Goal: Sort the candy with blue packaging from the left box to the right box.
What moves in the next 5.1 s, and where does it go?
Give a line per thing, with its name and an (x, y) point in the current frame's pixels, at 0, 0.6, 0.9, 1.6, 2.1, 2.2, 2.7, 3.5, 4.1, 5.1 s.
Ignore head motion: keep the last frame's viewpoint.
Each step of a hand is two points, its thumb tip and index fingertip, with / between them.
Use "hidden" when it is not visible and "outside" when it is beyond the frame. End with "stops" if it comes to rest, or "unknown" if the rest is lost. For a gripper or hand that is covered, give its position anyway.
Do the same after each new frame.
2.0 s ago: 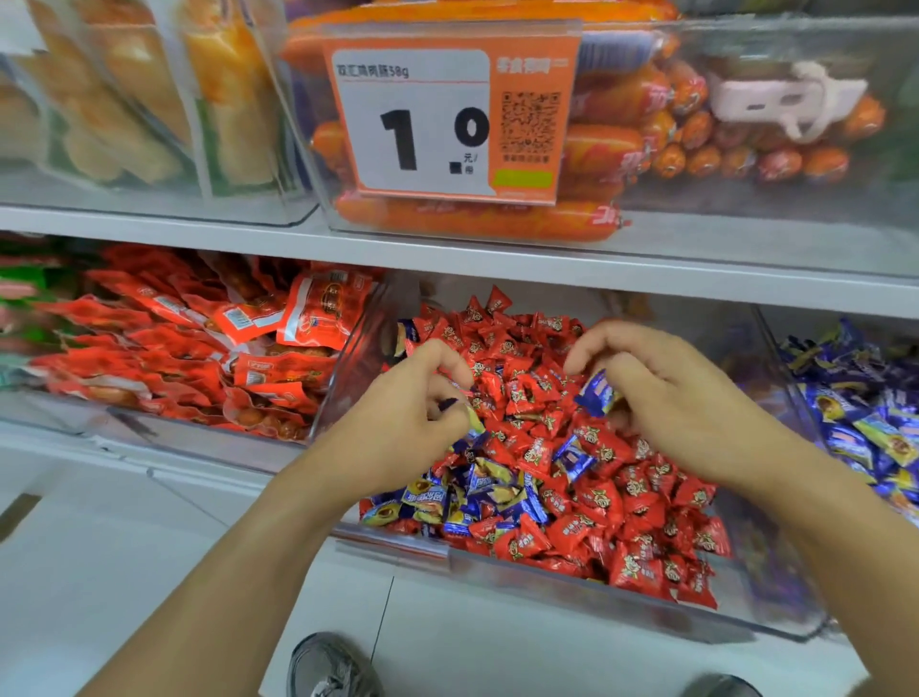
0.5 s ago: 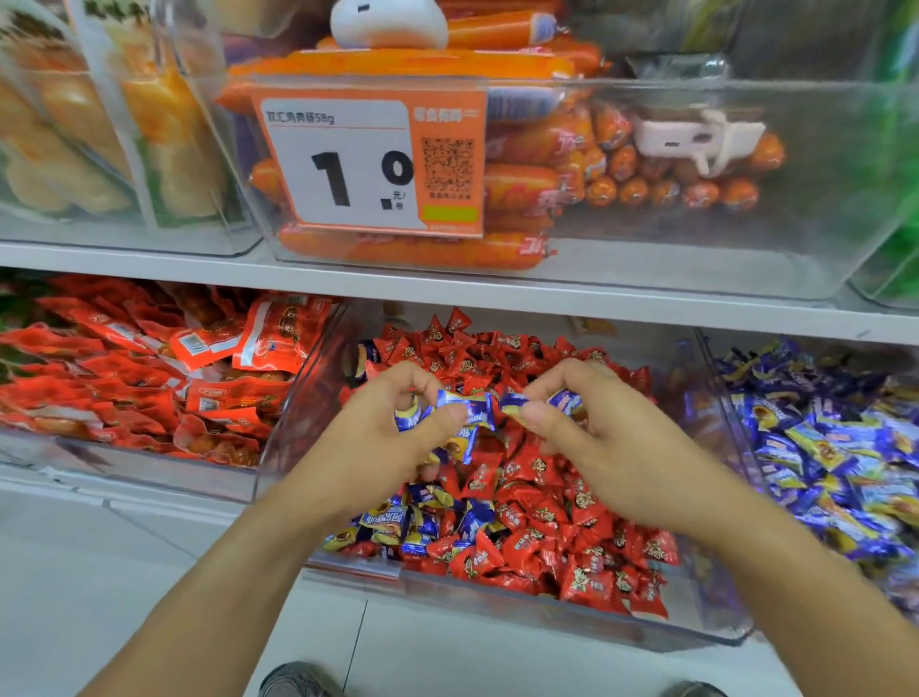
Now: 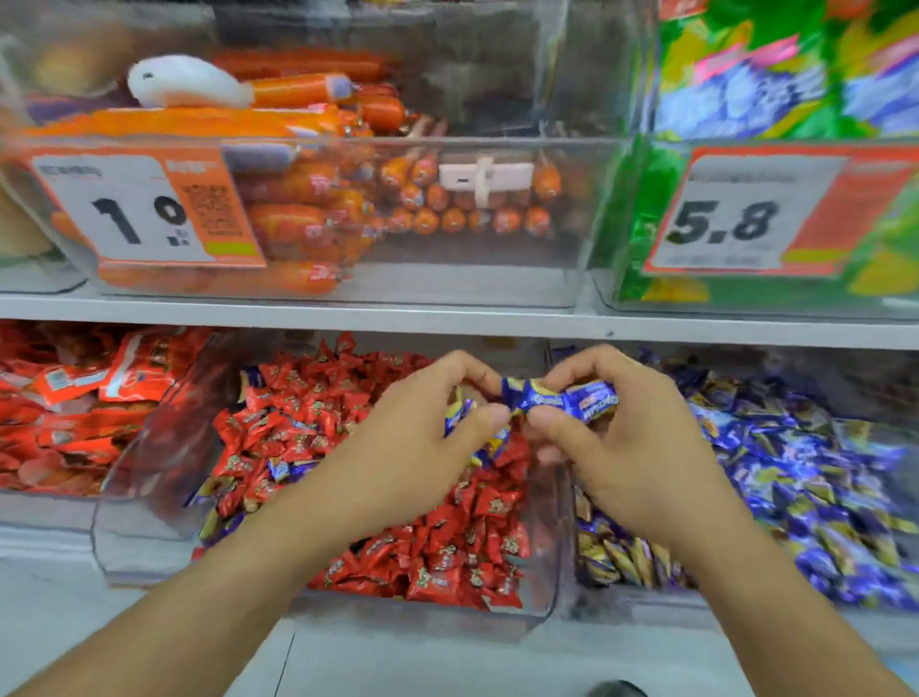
blue-wrapped candies: hidden hidden hidden hidden (251, 455) (248, 448) (250, 458) (297, 477) (318, 446) hidden
blue-wrapped candies: hidden hidden hidden hidden (309, 479) (314, 484) (371, 469) (355, 462) (360, 458) hidden
left hand: (507, 404)/(508, 394) (511, 445)/(504, 403) (241, 532)/(264, 477) (265, 527)/(282, 491) (274, 460)/(283, 407) (268, 456)/(279, 407) (289, 474)/(277, 449) (335, 497)/(305, 483) (354, 432)/(366, 415) (486, 426)/(509, 397)
right hand: (529, 409)/(548, 393) (667, 401)/(655, 378) (385, 413)/(382, 392) (272, 556)/(279, 502) (321, 482)/(304, 466) (325, 475)/(321, 451) (348, 437)/(343, 433) (337, 486)/(332, 447) (343, 431)/(325, 411) (596, 394)/(622, 376)

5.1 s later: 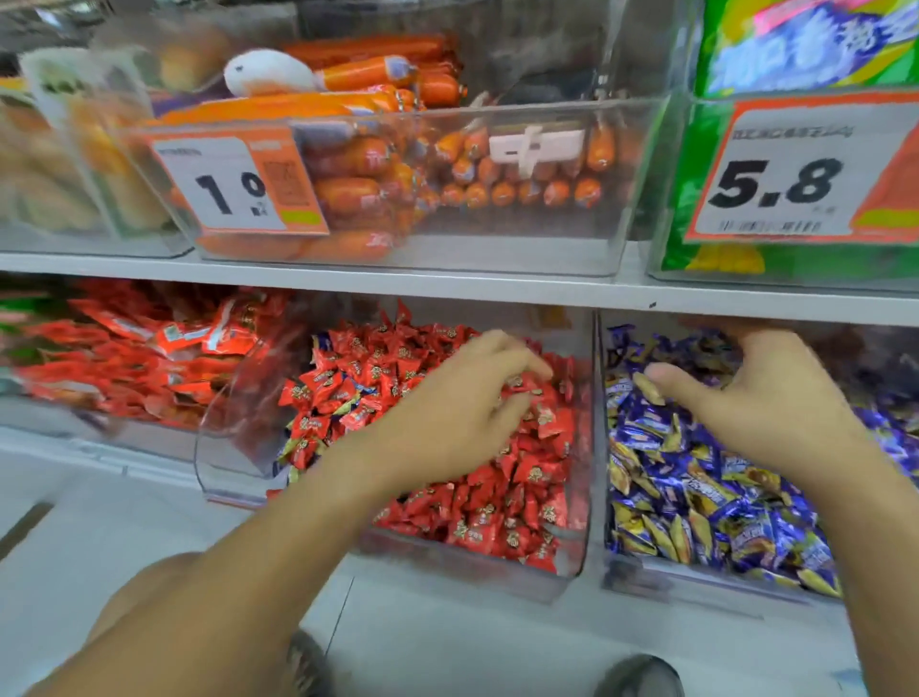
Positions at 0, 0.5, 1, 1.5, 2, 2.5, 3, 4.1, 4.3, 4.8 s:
blue-wrapped candies: hidden hidden hidden (399, 449) (395, 421) (410, 407) hidden hidden hidden hidden
blue-wrapped candies: hidden hidden hidden hidden hidden hidden hidden (408, 458) (384, 442) (377, 458)
left hand: (529, 394)/(554, 368) (300, 508)/(344, 431) (343, 520)/(371, 420) (352, 476)/(364, 434) (344, 461)/(353, 459) (346, 449)/(354, 424) (338, 450)/(354, 436) (424, 478)/(412, 445) (386, 458)/(403, 421) (357, 436)/(370, 447)

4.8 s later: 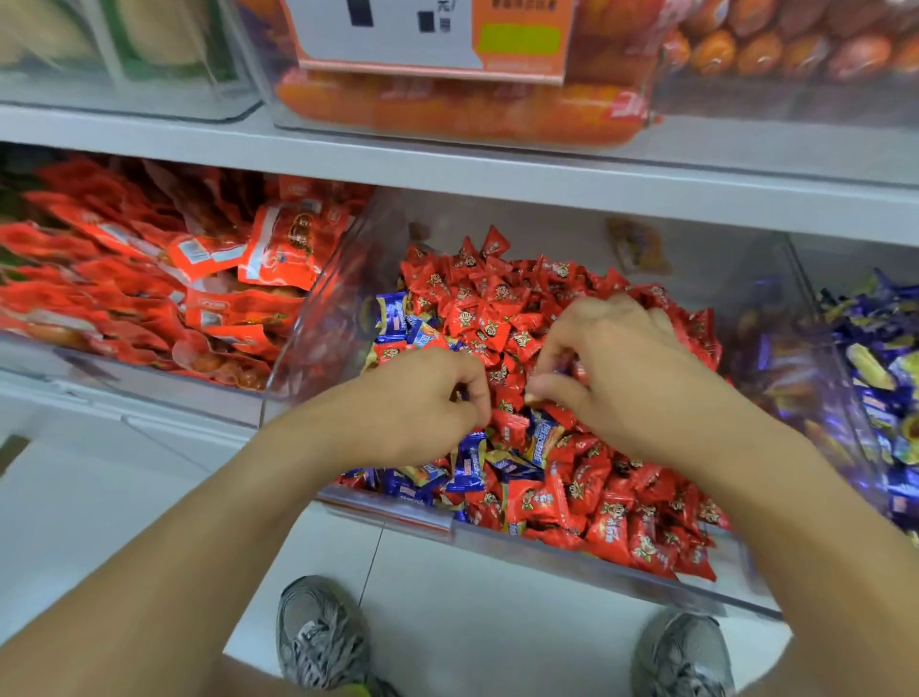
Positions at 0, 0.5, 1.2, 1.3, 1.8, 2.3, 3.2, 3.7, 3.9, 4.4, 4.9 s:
blue-wrapped candies: hidden (555, 428) (581, 423) (572, 432) (582, 403) (595, 364) hidden hidden hidden hidden hidden
blue-wrapped candies: (484, 434) (469, 449) (501, 448) (493, 432) (479, 395) (525, 387) hidden hidden hidden hidden hidden
left hand: (464, 407)/(484, 423) (482, 465)/(483, 420) (520, 466)/(516, 446) (519, 441)/(500, 434) (507, 373)/(472, 400) (547, 350)/(519, 393) outside outside outside (428, 504)/(449, 465) (428, 435)/(466, 398)
right hand: (521, 374)/(544, 378) (528, 448)/(501, 430) (536, 450)/(539, 428) (521, 476)/(545, 436) (523, 446)/(555, 439) (561, 349)/(584, 380) outside outside outside (496, 513)/(496, 480) (494, 405)/(485, 403)

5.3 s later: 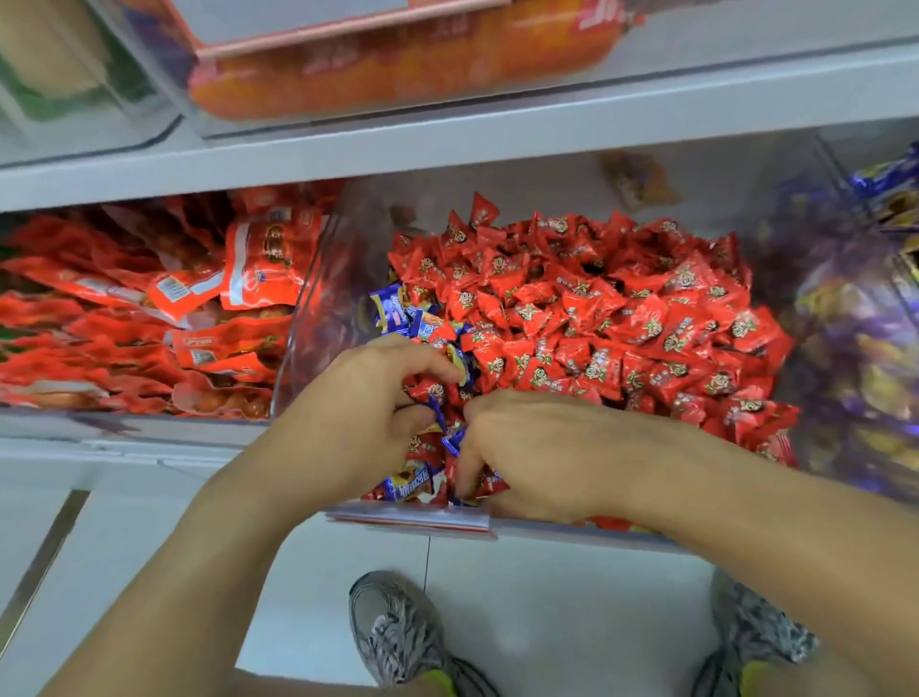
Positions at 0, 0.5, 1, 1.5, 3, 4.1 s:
blue-wrapped candies: (435, 412) (478, 427) (449, 413) (481, 475) (482, 395) (712, 320)
blue-wrapped candies: (554, 382) (593, 369) (568, 388) (543, 407) (568, 388) outside
left hand: (431, 412)/(466, 377) (498, 436)/(486, 414) (458, 421)/(459, 427) (495, 499)/(499, 476) (494, 402)/(523, 397) (740, 220)/(708, 316)
right hand: (473, 500)/(454, 492) (527, 406)/(527, 398) (531, 422)/(548, 426) (535, 379)/(538, 380) (545, 397)/(548, 387) outside

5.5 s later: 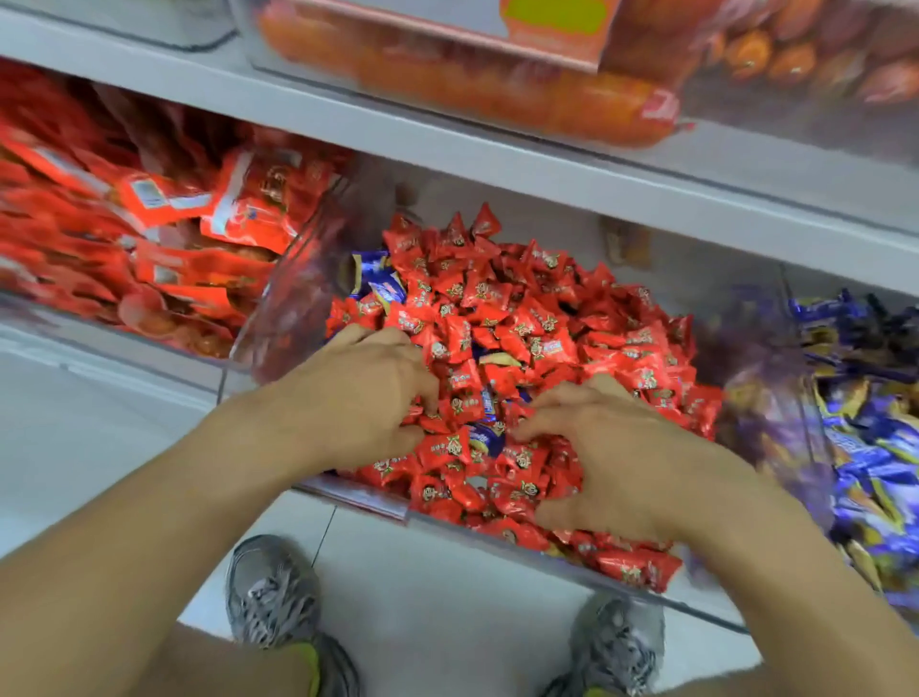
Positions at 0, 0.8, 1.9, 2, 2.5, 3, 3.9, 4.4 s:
blue-wrapped candies: hidden hidden (436, 342) (434, 340) (409, 340) (370, 358) (396, 370) (381, 345)
blue-wrapped candies: hidden hidden (495, 434) (495, 434) (549, 370) (482, 380) (483, 343) (439, 306)
left hand: (442, 430)/(414, 406) (488, 476)/(488, 367) (455, 353)/(422, 360) (445, 346)/(407, 348) (424, 348)/(366, 366) (373, 358)/(389, 369) (407, 385)/(429, 340) (401, 356)/(392, 346)
right hand: (531, 492)/(514, 435) (500, 434)/(501, 379) (510, 443)/(516, 412) (493, 431)/(488, 382) (533, 350)/(523, 353) (458, 384)/(456, 361) (497, 318)/(494, 319) (425, 316)/(393, 296)

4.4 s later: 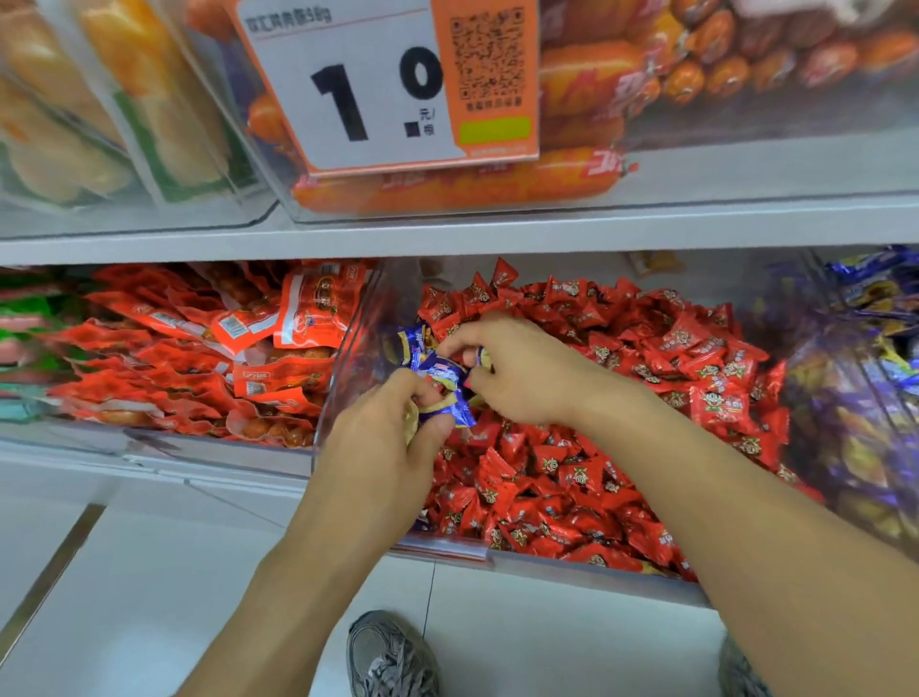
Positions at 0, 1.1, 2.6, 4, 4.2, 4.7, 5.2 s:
blue-wrapped candies: (434, 405) (890, 374) hidden hidden hidden hidden hidden
blue-wrapped candies: (478, 358) outside hidden hidden hidden hidden hidden
handful of blue and red candies: (416, 346) (416, 346) (430, 373) (567, 455) stops
blue-wrapped candy: hidden hidden hidden (545, 451) (545, 451) (519, 431) (475, 380)
blue-wrapped candy: hidden hidden hidden (636, 414) (632, 413) (630, 384) (576, 375)
left hand: (453, 410)/(443, 404) outside (467, 428)/(394, 374) (524, 413)/(561, 388) (530, 400)/(550, 369) (516, 445)/(516, 412) (482, 397)/(479, 356)
right hand: (469, 370)/(437, 359) outside (460, 424)/(424, 372) (646, 432)/(617, 333) (621, 435)/(604, 387) (644, 367)/(653, 380) (588, 363)/(572, 360)

